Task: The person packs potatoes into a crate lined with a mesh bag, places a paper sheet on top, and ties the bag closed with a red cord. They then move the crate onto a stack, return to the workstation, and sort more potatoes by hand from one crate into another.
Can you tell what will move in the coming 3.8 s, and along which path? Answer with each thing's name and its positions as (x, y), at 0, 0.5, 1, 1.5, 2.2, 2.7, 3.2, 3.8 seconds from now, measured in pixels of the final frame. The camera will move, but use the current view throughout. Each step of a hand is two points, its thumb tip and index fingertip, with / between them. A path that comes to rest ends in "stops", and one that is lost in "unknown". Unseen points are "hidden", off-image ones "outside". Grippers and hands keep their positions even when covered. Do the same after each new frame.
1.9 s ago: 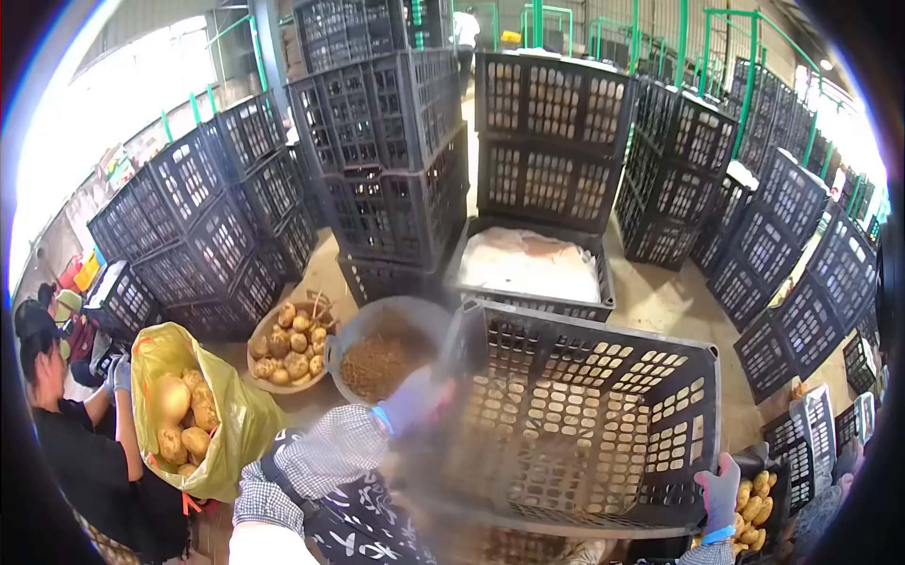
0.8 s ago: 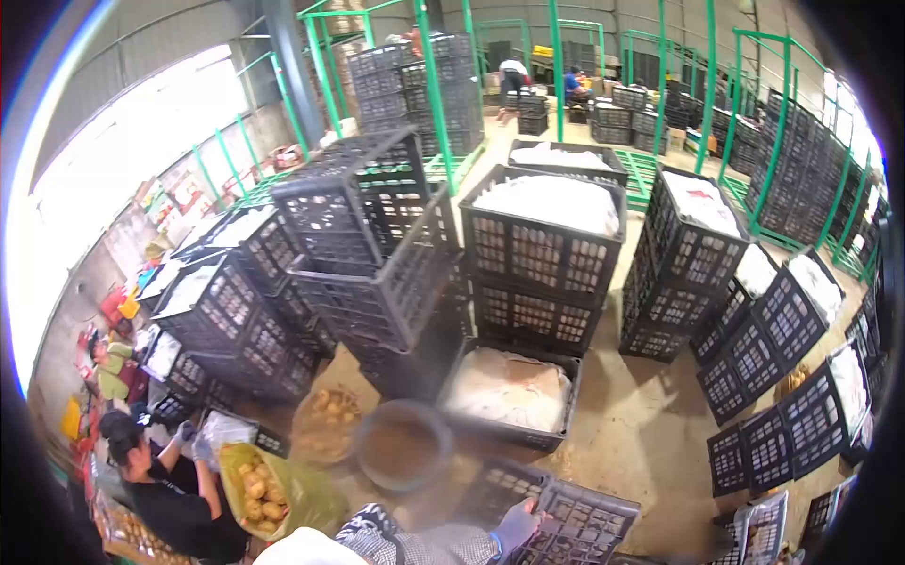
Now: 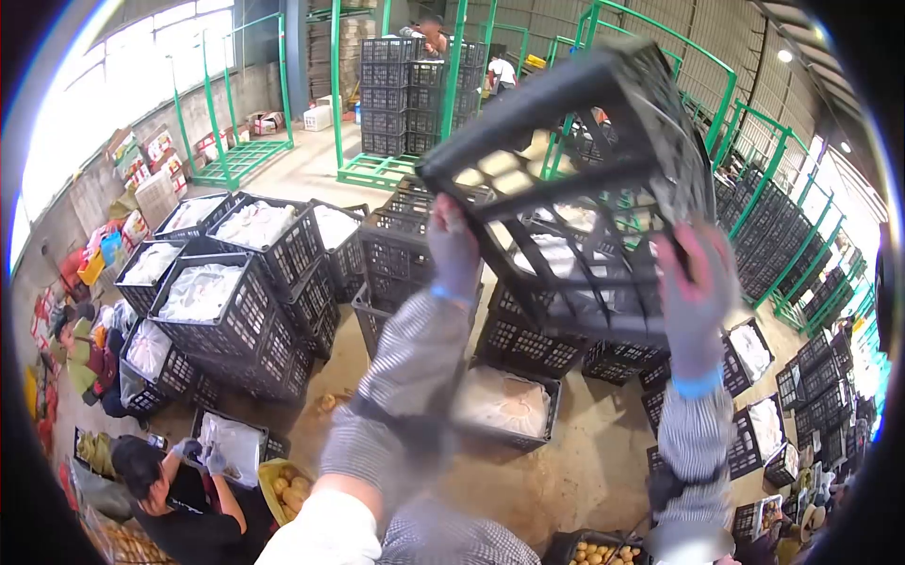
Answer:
empty black plastic crate: (580, 191) (410, 219) (505, 317) (547, 359) stops
left hand: (441, 200)/(459, 193) (379, 295)/(370, 304) (361, 335)/(361, 325) (578, 504)/(574, 513) (580, 482)/(570, 469) (581, 497)/(574, 495) (588, 516)/(589, 513) (572, 551)/(571, 550)
right hand: (662, 243)/(679, 224) (402, 210)/(399, 203) (469, 357)/(481, 330) (566, 515)/(570, 512) outside outside outside unknown

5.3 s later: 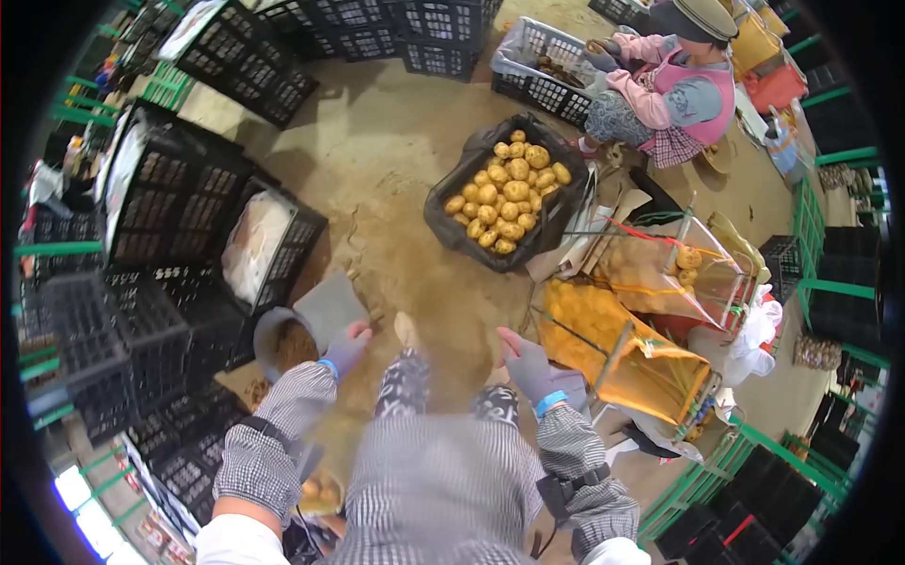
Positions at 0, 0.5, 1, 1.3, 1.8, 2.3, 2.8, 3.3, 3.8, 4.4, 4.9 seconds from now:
small wooden stool with grey seat: (332, 308) (354, 325) (368, 336) stops
black crate of potatoes: (506, 194) (502, 231) (480, 269) (423, 303) (419, 328) (454, 396) (499, 450) stops
black mesh liner bag: (506, 194) (503, 234) (483, 272) (425, 304) (422, 324) (448, 385) (499, 442) stops
large oval yellow potato: hidden hidden hidden hidden hidden (462, 416) (462, 416) (516, 450) (512, 481) stops
left hand: (368, 334)/(367, 327) (455, 236)/(458, 231) (426, 281)/(427, 277) (398, 330)/(399, 324) (409, 371)/(408, 367) (461, 427)/(457, 423) (474, 473)/(467, 464) (468, 459)/(465, 455) (473, 463)/(468, 458) (481, 474)/(475, 464) (489, 454)/(481, 449)
right hand: (508, 342)/(507, 325) (486, 259)/(488, 250) (454, 300)/(456, 295) (432, 341)/(430, 336) (442, 373)/(441, 368) (488, 409)/(486, 406) (536, 480)/(533, 471) (518, 475)/(512, 470) (514, 491)/(509, 482) (528, 461)/(524, 456) (541, 468)/(540, 464)

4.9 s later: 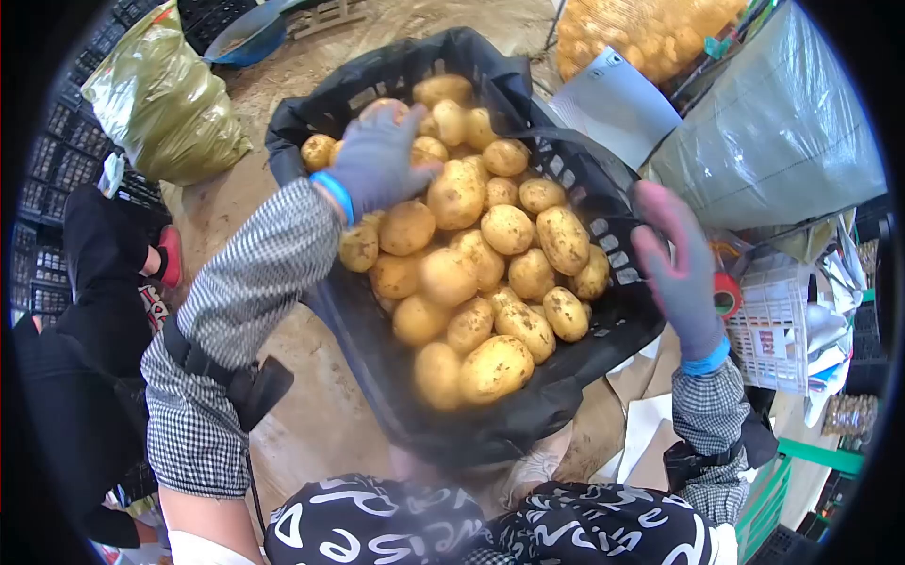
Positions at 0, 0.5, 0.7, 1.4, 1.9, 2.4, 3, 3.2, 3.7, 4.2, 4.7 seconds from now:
red and white paper sheet: hidden hidden hidden hidden hidden hidden (740, 475) (740, 475) (740, 472) (759, 486) (851, 284)
oblong dirt-speckled potato: (563, 240) (555, 227) (535, 123) hidden hidden hidden hidden hidden hidden hidden hidden
small yellow potato: (358, 244) (358, 244) (358, 244) (361, 242) (363, 240) (626, 285) hidden hidden hidden hidden (607, 305)
plump speckled potato: (386, 119) (450, 125) (433, 80) (445, 123) stops
left hand: (431, 164)/(414, 111) (464, 137)/(463, 98) (457, 92)/(436, 66) (574, 235)/(592, 186) (363, 263)/(357, 215) (601, 315)/(627, 252) (582, 277)/(612, 265) (565, 271)/(599, 257) (513, 228)/(535, 209) (575, 239)/(588, 206) (304, 211)/(305, 168)
right hand: (640, 243)/(644, 195) (552, 253)/(558, 197) (515, 156)/(545, 90) (737, 272)/(738, 254) (640, 289)/(628, 263) (719, 280)/(711, 260) (679, 481)/(685, 482) (699, 497)/(702, 498) (709, 466)/(724, 468) (743, 459)/(748, 462) (815, 356)/(817, 336)

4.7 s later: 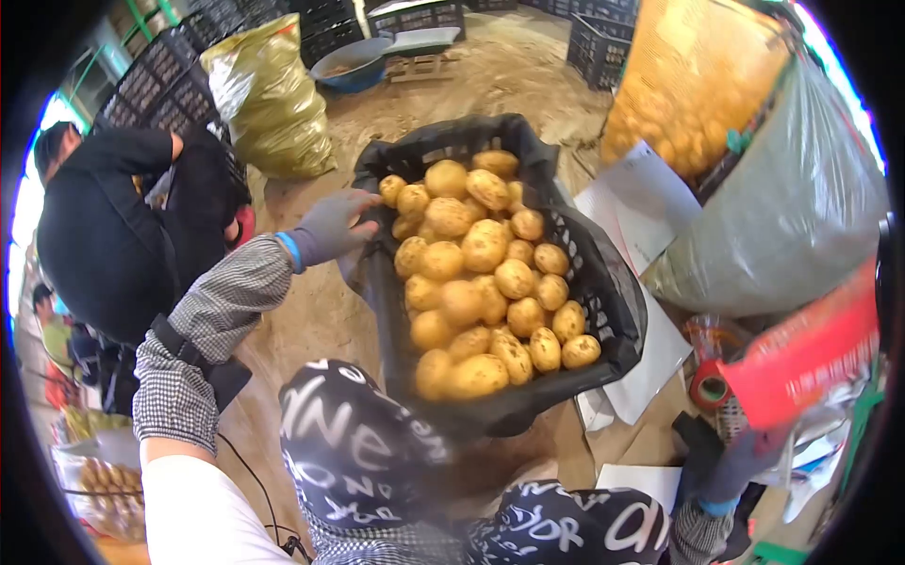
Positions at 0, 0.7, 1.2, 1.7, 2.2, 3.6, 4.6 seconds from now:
black mesh liner bag: (488, 275) (488, 275) (488, 275) (488, 275) (484, 288) (490, 287) (495, 313)
red and white paper sheet: (806, 353) (432, 204) (459, 264) (476, 273) (478, 268) (482, 272) (501, 293)
left hand: (372, 228)/(379, 200) (406, 238)/(412, 217) (449, 254)/(449, 203) (478, 303)/(488, 255) (474, 282)/(458, 230) (475, 279)/(468, 234) (446, 252)/(442, 211)
right hand: (758, 422)/(767, 405) (558, 294)/(523, 254) (539, 368)/(527, 327) (571, 232)/(578, 206) (565, 215)/(562, 197) (572, 196)/(576, 176) (623, 251)/(630, 235)

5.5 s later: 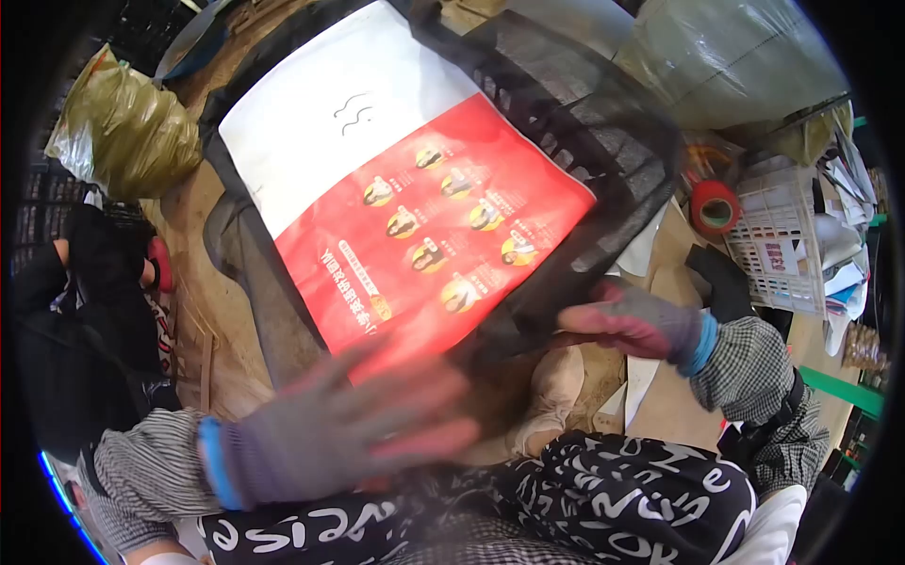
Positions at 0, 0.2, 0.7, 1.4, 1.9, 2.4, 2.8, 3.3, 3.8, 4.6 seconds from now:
black mesh liner bag: (438, 205) (457, 210) (434, 172) (401, 175) (387, 169) (304, 143) (398, 159) (329, 164) (380, 170) (369, 167)
red and white paper sheet: (403, 184) (403, 184) (403, 184) (403, 184) (403, 184) (403, 184) (403, 184) (368, 166) (405, 180) (405, 180)
red drawstring cord: hidden hidden hidden hidden hidden (574, 182) (538, 316) stops
left hand: (389, 442)/(427, 403) (357, 397)/(385, 375) (511, 343)/(555, 282) (547, 315)/(568, 246) (540, 285)/(532, 268) (357, 99)/(398, 75) (219, 114)/(214, 111) (137, 122)/(155, 116) (245, 69)/(256, 54) (202, 103)/(205, 108)
right hand: (572, 322)/(556, 327) (595, 322)/(601, 367) (607, 255)/(601, 331) (597, 294)/(605, 302) (567, 251)/(602, 300) (677, 59)/(653, 123) outside (286, 110)/(275, 85) outside outside

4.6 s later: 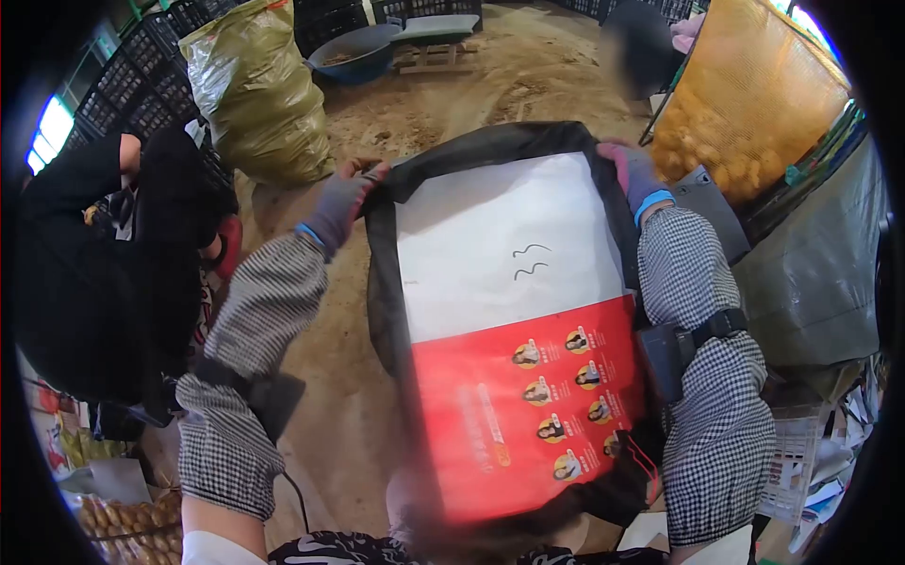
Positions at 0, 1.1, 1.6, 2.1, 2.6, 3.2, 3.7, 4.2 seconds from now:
black mesh liner bag: (509, 325) (504, 343) (499, 349) (516, 372) (517, 403) (512, 416) (536, 445) (537, 400)
red drawstring cord: (643, 463) (643, 463) (643, 463) (643, 463) (643, 463) (643, 463) (643, 463) (607, 539)
red drawstring cord: hidden hidden hidden (520, 202) (494, 178) stops
left hand: (384, 161)/(379, 163) (466, 247)/(482, 240) (519, 258)/(519, 289) (531, 179)/(536, 193) (425, 490)/(441, 448) (406, 487)/(430, 472) (482, 561)/(510, 536) (457, 542)/(511, 528)
right hand: (604, 137)/(601, 137) (530, 196)/(514, 228) (533, 227)/(520, 244) (519, 237)/(511, 264) (535, 493)/(507, 459) (535, 486)/(519, 427) (540, 476)/(529, 427) (591, 538)/(634, 504)

